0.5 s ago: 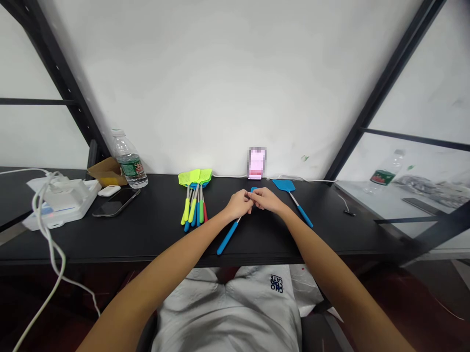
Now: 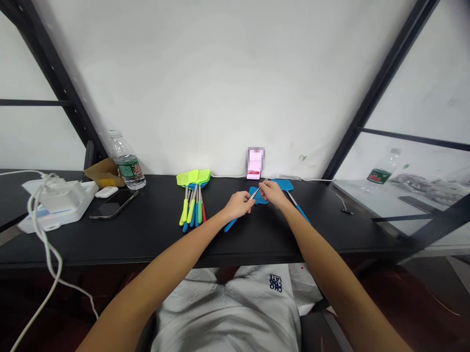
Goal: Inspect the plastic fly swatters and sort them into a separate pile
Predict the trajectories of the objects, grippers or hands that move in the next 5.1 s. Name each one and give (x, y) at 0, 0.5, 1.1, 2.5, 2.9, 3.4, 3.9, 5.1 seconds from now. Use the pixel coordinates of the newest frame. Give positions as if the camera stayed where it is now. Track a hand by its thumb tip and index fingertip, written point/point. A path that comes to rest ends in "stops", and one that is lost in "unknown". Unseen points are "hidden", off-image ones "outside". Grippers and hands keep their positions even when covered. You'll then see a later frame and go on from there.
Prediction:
blue fly swatter handle: (231, 224) (248, 201) (250, 198) (249, 200) (247, 198) (245, 198) (246, 197) (244, 192)
telescopic metal rod: (253, 195) (259, 190) (265, 184) (274, 181) (281, 181) (279, 186) (277, 194) (268, 183)
left hand: (255, 201)/(252, 203) (256, 200)/(252, 207) (257, 198)/(253, 206) (257, 197)/(255, 206) (253, 197)/(250, 203) (248, 198)/(245, 200) (249, 198)/(246, 200) (250, 189)/(246, 195)
right hand: (258, 183)/(262, 191) (266, 177)/(268, 186) (261, 176)/(268, 187) (276, 170)/(281, 181) (287, 173)/(289, 180) (281, 177)/(280, 182) (272, 182)/(276, 191) (271, 174)/(274, 183)

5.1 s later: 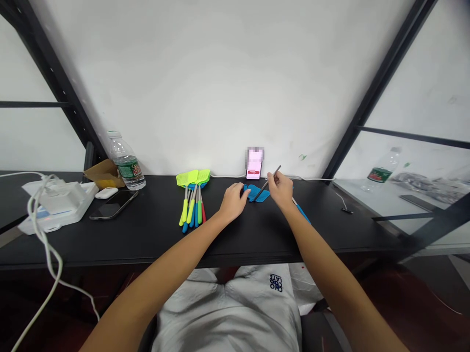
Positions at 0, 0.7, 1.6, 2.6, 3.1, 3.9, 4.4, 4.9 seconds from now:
left hand: (249, 189)/(245, 195) (250, 193)/(245, 198) (249, 195)/(245, 198) (250, 199)/(246, 201) stops

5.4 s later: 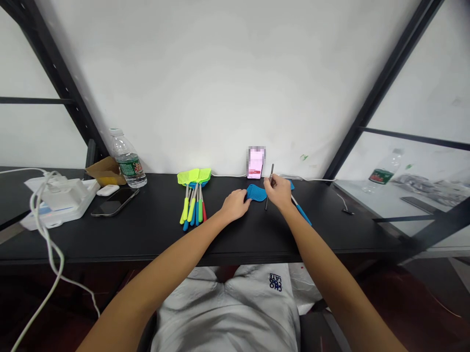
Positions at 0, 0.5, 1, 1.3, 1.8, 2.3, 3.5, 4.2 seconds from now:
telescopic metal rod: (269, 186) (273, 187) (270, 186) (274, 186) (286, 180) stops
right hand: (267, 179)/(270, 187) (272, 179)/(274, 185) (268, 178)/(269, 187) (272, 175)/(271, 186) (297, 168)/(285, 178) stops

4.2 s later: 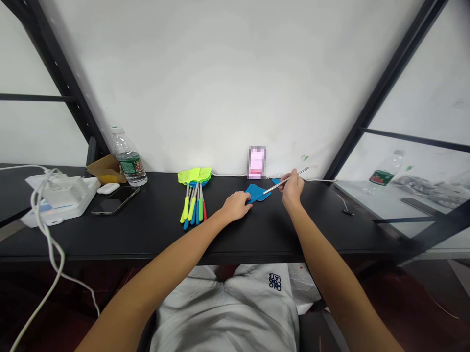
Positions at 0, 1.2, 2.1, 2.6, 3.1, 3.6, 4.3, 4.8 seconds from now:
blue fly swatter head: (258, 193) (258, 193) (255, 196) (258, 200) (256, 196) (279, 181) (278, 182) (281, 185)
telescopic metal rod: (286, 180) (259, 187) (254, 191) (253, 192) (253, 191) (255, 191) (257, 192) (260, 196)
right hand: (296, 168)/(285, 178) (257, 180)/(256, 194) (253, 200)/(262, 191) (258, 192)/(266, 198) (259, 188)/(265, 196) (288, 175)/(286, 180) (289, 176)/(287, 180) (289, 178)/(291, 181)

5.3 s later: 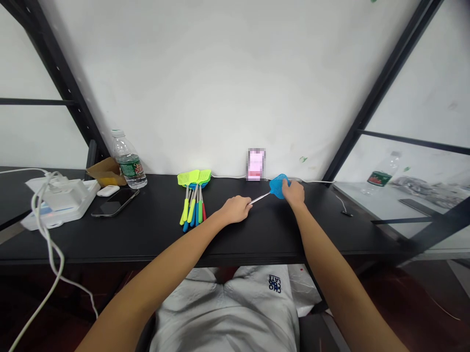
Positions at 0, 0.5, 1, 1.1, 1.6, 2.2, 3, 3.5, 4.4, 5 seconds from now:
blue fly swatter head: (278, 186) (279, 189) (278, 186) (278, 186) (276, 188) (276, 183) (275, 183) (273, 167) (279, 171) (285, 172)
telescopic metal rod: (260, 198) (259, 199) (259, 197) (259, 197) (259, 198) (257, 195) (257, 197) (255, 186) (259, 188) (260, 189)
left hand: (251, 206)/(249, 209) (250, 207)/(248, 210) (250, 205)/(247, 209) (250, 205)/(247, 209) (249, 206)/(247, 210) (249, 203)/(246, 211) (250, 204)/(248, 211) (250, 196)/(250, 202) stops
right hand: (285, 180)/(288, 184) (283, 185)/(287, 188) (282, 179)/(285, 184) (283, 179)/(285, 184) (281, 181)/(286, 184) (278, 176)/(280, 182) (276, 176)/(280, 183) (275, 174)/(274, 182) (261, 180)/(270, 187) (269, 179)/(277, 185)

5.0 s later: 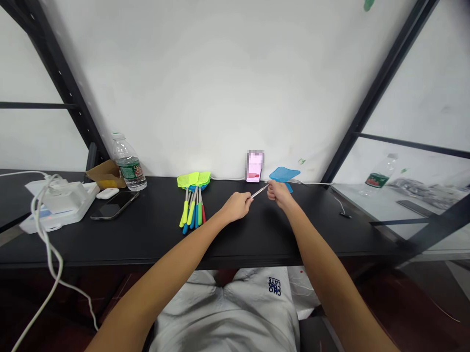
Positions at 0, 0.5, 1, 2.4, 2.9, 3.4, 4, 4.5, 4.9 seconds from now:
blue fly swatter head: (284, 174) (302, 175) (308, 176) (284, 169) (281, 167) (293, 165) (274, 178) (275, 184) (275, 186)
blue fly swatter handle: hidden hidden (241, 200) (245, 198) (245, 197) (258, 201) (294, 216) stops
telescopic metal rod: (260, 191) (267, 191) (268, 190) (257, 188) (257, 187) (273, 184) (283, 195) stops
right hand: (268, 181)/(276, 187) (284, 179)/(290, 185) (294, 177)/(291, 183) unknown

